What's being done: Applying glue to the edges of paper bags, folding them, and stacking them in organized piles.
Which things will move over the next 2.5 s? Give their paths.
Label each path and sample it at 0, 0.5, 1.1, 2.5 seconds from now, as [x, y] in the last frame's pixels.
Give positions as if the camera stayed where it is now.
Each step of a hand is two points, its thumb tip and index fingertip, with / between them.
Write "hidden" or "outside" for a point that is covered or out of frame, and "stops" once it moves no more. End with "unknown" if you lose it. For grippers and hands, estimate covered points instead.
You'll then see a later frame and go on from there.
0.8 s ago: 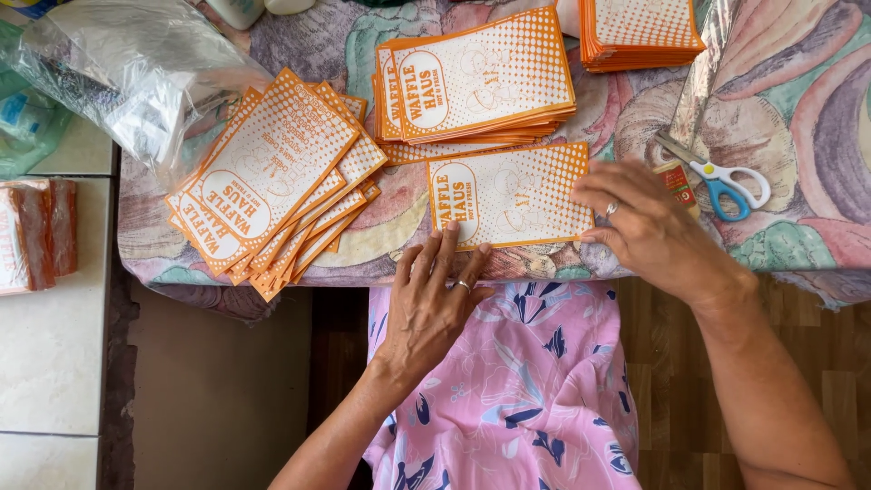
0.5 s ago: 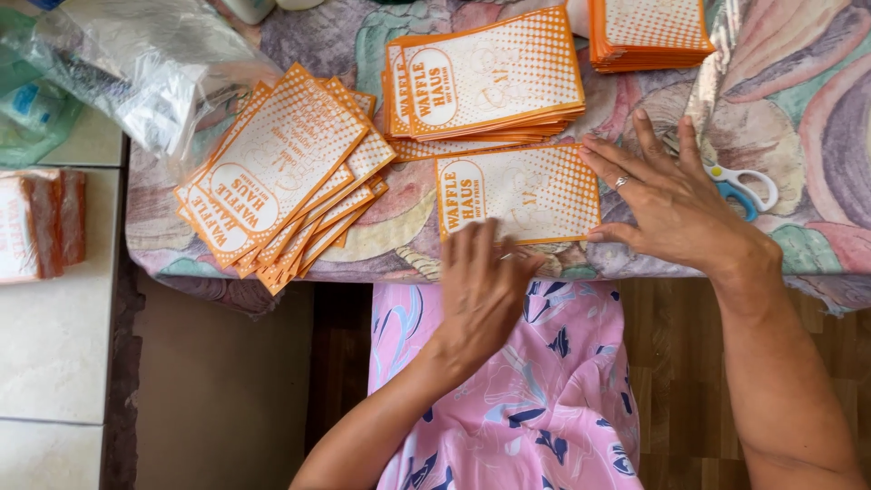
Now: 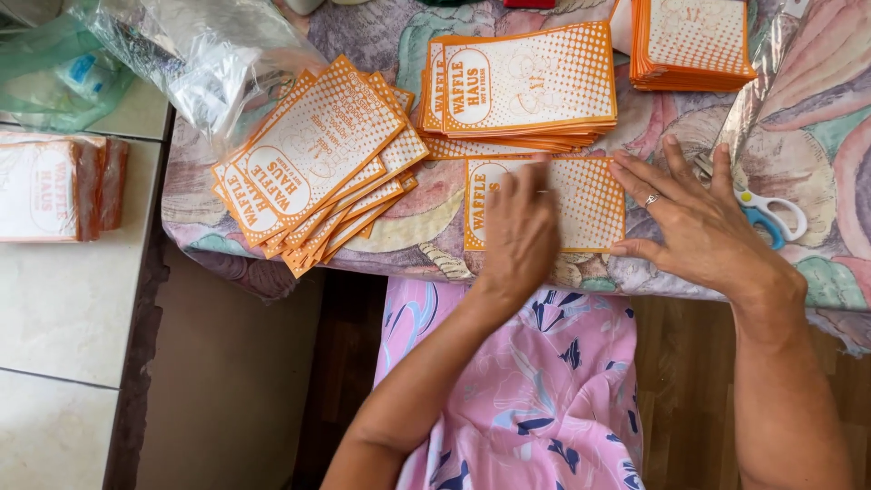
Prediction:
orange and white Waffle Haus paper bag: [546, 204] [544, 205] [370, 160] [318, 144]
orange and white Waffle Haus paper bag: [528, 79] [528, 79] [522, 108] [546, 218]
left hand: [544, 195]/[543, 160] [576, 252]/[545, 180] [331, 167]/[326, 120] [503, 242]/[516, 244]
right hand: [615, 256]/[614, 164] [615, 258]/[611, 165] [575, 143]/[543, 123] [695, 252]/[674, 267]

